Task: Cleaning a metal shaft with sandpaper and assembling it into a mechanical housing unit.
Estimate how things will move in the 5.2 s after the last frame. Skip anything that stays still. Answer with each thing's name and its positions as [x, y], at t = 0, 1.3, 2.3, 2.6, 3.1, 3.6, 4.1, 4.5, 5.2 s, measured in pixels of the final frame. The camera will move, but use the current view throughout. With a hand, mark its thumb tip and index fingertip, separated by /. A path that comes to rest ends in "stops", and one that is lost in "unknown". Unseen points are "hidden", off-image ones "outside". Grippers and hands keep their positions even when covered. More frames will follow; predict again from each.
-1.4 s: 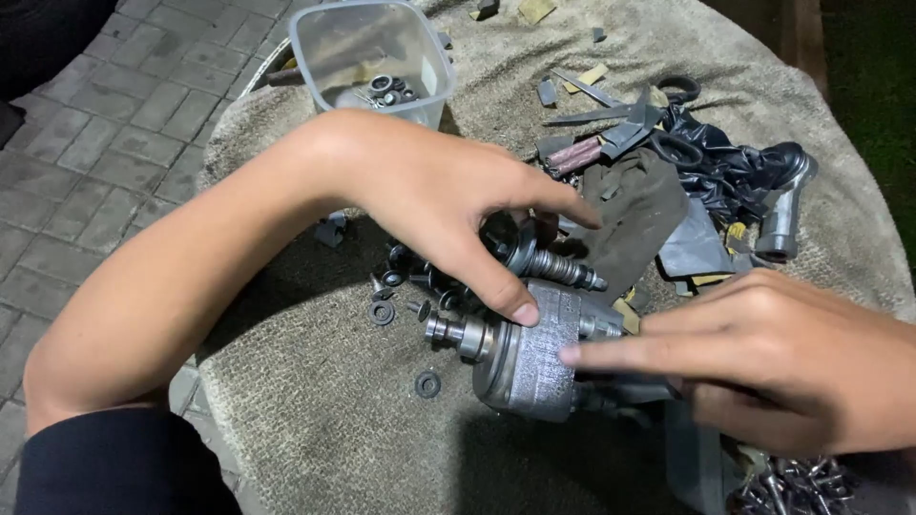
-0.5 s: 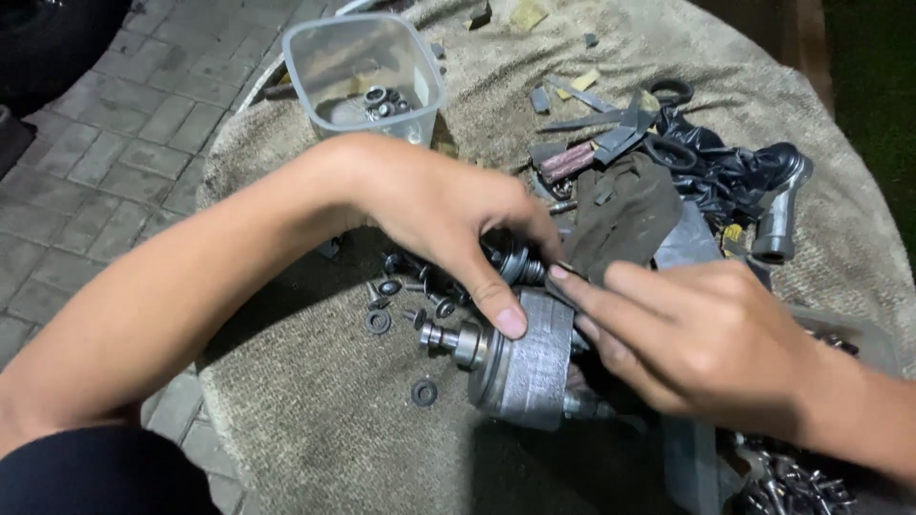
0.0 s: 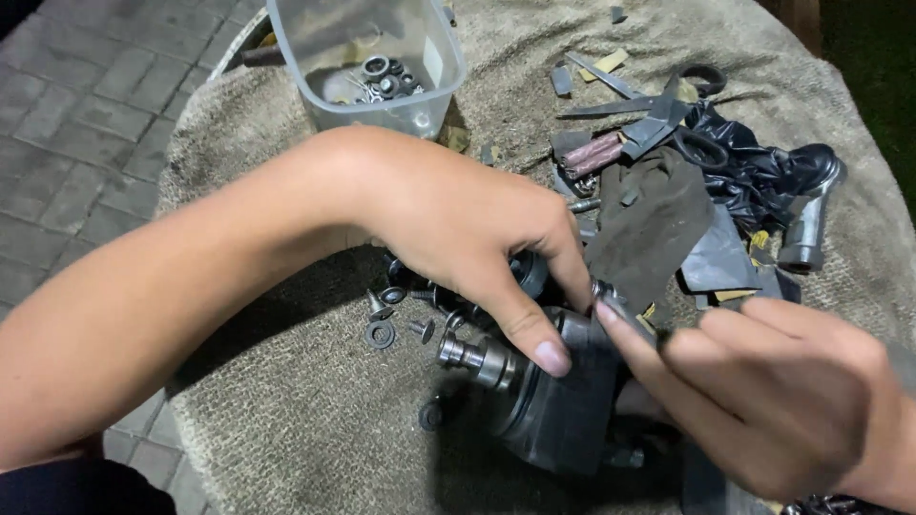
grey metal housing with studs: [561, 393] [551, 408] [556, 402] [549, 414] [548, 408] [546, 408] [545, 411] [550, 384] [550, 395]
folded dark grey sandpaper: [624, 309] [623, 349] [651, 285] [571, 326] [583, 327] [577, 337] [571, 347] [537, 468] [566, 508]
left hand: [554, 370]/[585, 336] [556, 381]/[581, 360] [534, 386]/[551, 344] [527, 389]/[559, 346] [528, 389]/[560, 347] [520, 374]/[541, 347] [515, 385]/[542, 355] [505, 380]/[519, 354] [509, 378]/[516, 352]
right hand: [623, 397]/[604, 308] [611, 416]/[596, 329] [675, 298]/[632, 286] [587, 375]/[561, 313] [592, 374]/[563, 342] [582, 399]/[555, 358] [579, 383]/[626, 394] outside/[575, 506] outside/[546, 504]

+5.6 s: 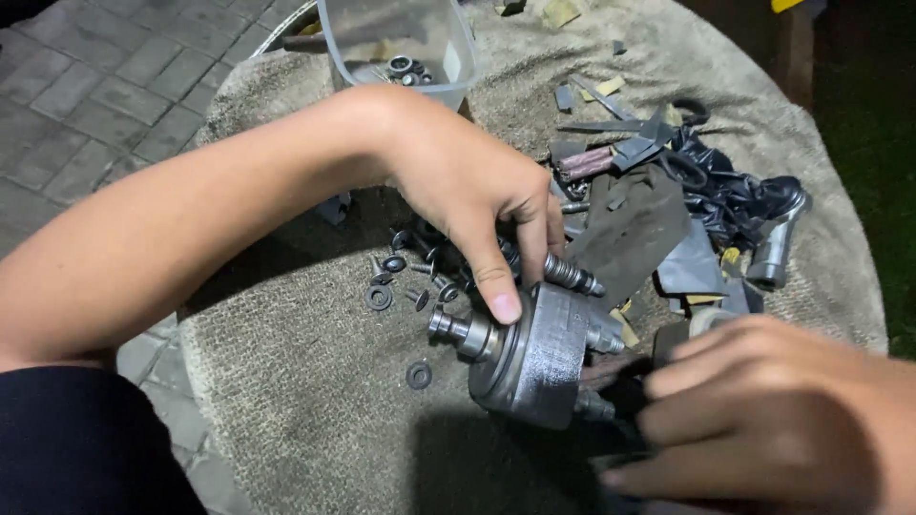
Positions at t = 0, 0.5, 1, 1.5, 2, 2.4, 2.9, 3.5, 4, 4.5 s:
grey metal housing with studs: [534, 355] [538, 354] [538, 354] [560, 371] [634, 268] [637, 270] [651, 318] [666, 327] [659, 316] [626, 406]
folded dark grey sandpaper: [618, 479] [640, 467] [644, 326] [672, 316] [792, 274] [744, 274] hidden hidden hidden [718, 378]
left hand: [505, 318]/[512, 315] [617, 270]/[517, 271] [648, 189]/[636, 210] [523, 438]/[565, 316] [635, 374]/[696, 175] [684, 400]/[792, 108] [714, 432]/[803, 161] [757, 412]/[816, 164] [756, 350]/[814, 163] [581, 418]/[696, 299]
right hand: [639, 513]/[603, 483] [663, 488]/[617, 437] [661, 318]/[689, 311] [666, 295]/[660, 238] [771, 361]/[739, 150] [658, 325]/[704, 175] [678, 345]/[716, 228] [662, 375]/[719, 240] [670, 365]/[701, 230] [665, 450]/[689, 382]

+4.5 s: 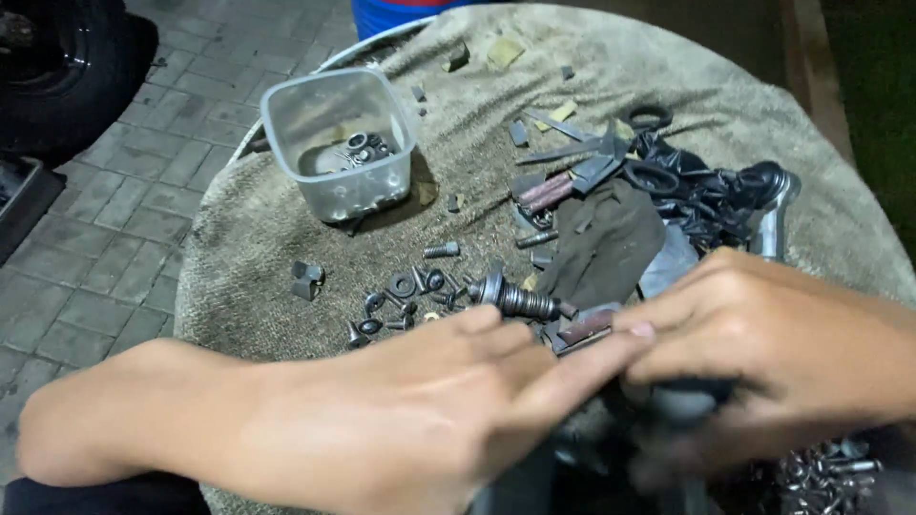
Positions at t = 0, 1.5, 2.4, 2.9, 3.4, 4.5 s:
grey metal housing with studs: [572, 451] [473, 422] [488, 488] [540, 110] hidden [537, 90]
metal shaft stacked with washers: [521, 302] [538, 212] [446, 91] [437, 98] [427, 106] [566, 227]
folded dark grey sandpaper: [684, 403] [651, 232] hidden hidden hidden [653, 233]
left hand: [522, 471]/[623, 333] [536, 234]/[530, 200] [460, 85]/[454, 30] unknown
right hand: [635, 489]/[659, 410] [627, 247]/[613, 193] [530, 450]/[479, 389] [550, 132]/[585, 55] [532, 154]/[526, 78] [616, 321]/[621, 215]

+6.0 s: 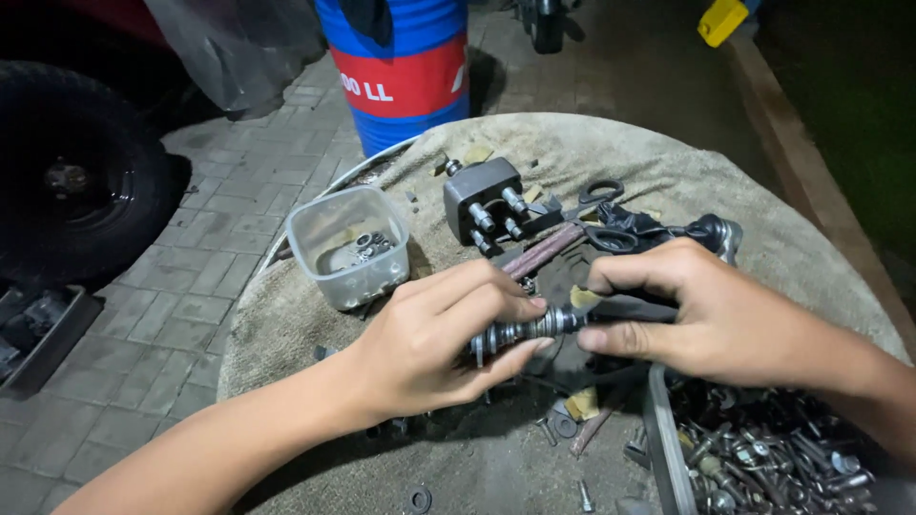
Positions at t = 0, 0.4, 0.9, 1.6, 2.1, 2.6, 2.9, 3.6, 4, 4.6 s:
metal shaft stacked with washers: [518, 330] [512, 321] [506, 308] [502, 304] [507, 310] stops
folded dark grey sandpaper: [623, 308] [619, 296] [622, 285] [619, 293] [619, 321] [616, 323] [615, 312] [605, 315] [615, 313] [615, 318]
left hand: [542, 343]/[523, 317] [536, 340]/[517, 307] [530, 327]/[519, 292] [528, 324]/[513, 288] [535, 334]/[520, 292] [534, 335]/[516, 298] [538, 339]/[519, 300] [536, 333]/[521, 301] [537, 337]/[522, 300] [533, 334]/[522, 292]
right hand: [578, 341]/[596, 344] [580, 337]/[579, 325] [600, 319]/[584, 293] [605, 306]/[577, 280] [630, 311]/[592, 290] [603, 336]/[596, 287] [613, 323]/[594, 286] [600, 338]/[585, 294] [634, 314]/[594, 299] [625, 317]/[599, 289]

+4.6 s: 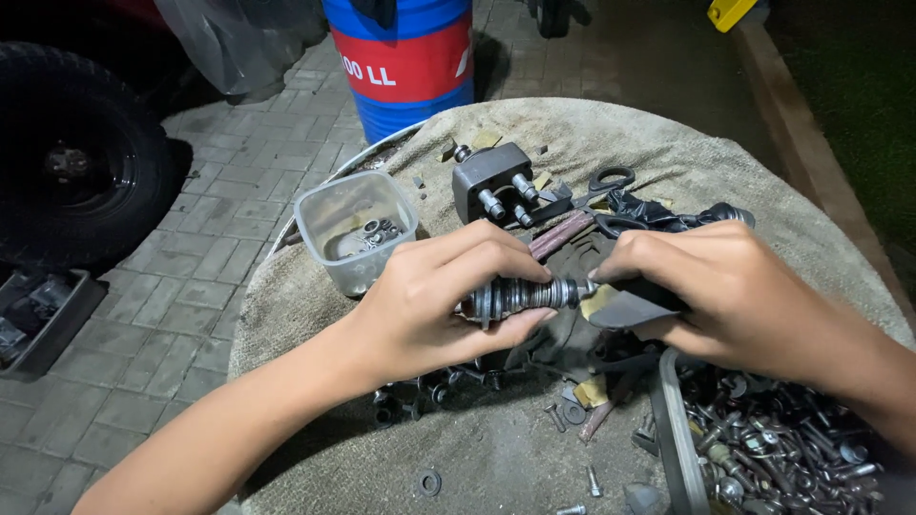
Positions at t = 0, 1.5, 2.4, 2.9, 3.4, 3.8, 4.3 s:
metal shaft stacked with washers: [521, 296] [493, 445] [566, 391] [561, 399] [558, 405] [598, 372] [534, 411]
folded dark grey sandpaper: [627, 305] [549, 498] [676, 416] [661, 438] [653, 462] [799, 382] [585, 445]
left hand: [549, 318]/[537, 277] [460, 447]/[538, 335] [543, 465]/[589, 386] [551, 459]/[555, 402] [548, 460]/[553, 410] [464, 266]/[576, 257] [516, 374]/[550, 377]
right hand: [637, 304]/[612, 276] [540, 435]/[562, 441] [601, 377]/[586, 352] [593, 396]/[572, 361] [605, 447]/[568, 375] [630, 377]/[601, 344] [626, 395]/[549, 383]

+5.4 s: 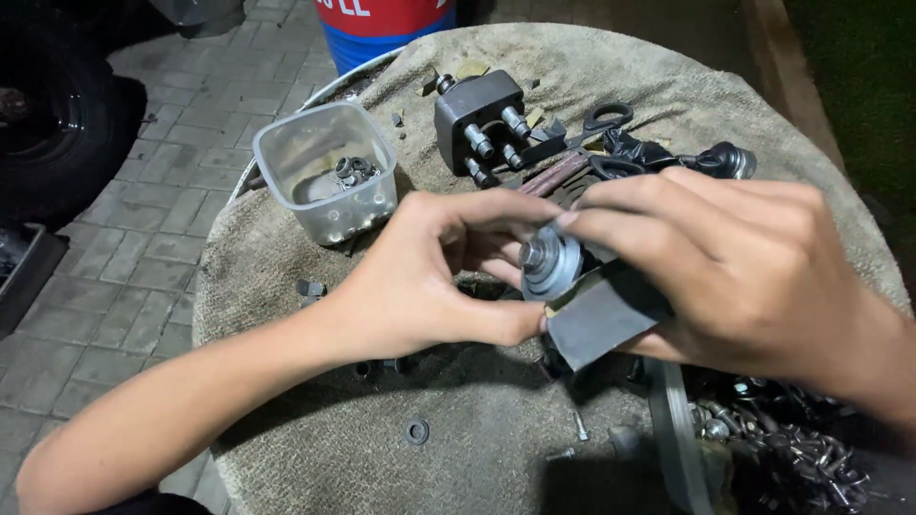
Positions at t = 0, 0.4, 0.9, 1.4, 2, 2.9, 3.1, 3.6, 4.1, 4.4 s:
metal shaft stacked with washers: [551, 263] [566, 249] [570, 257] [553, 239] [553, 207] [537, 305] [519, 294] [494, 303] [504, 317] [515, 330]
folded dark grey sandpaper: [604, 315] [620, 304] [612, 313] [633, 274] [726, 223] [633, 334] [580, 326] [515, 326] [520, 333] [551, 338]
left hand: [547, 318]/[580, 224] [556, 307]/[580, 225] [559, 306]/[586, 255] [555, 292]/[561, 201] [533, 253]/[526, 184] [554, 333]/[544, 304] [540, 321]/[532, 288] [493, 331]/[522, 282] [511, 340]/[542, 300] [557, 350]/[551, 332]
right hand: [574, 310]/[585, 214] [570, 308]/[601, 215] [564, 317]/[599, 236] [577, 303]/[599, 197] [603, 238]/[615, 171] [646, 284]/[622, 273] [596, 257]/[591, 279] [512, 325]/[498, 263] [519, 332]/[522, 309] [535, 341]/[527, 321]

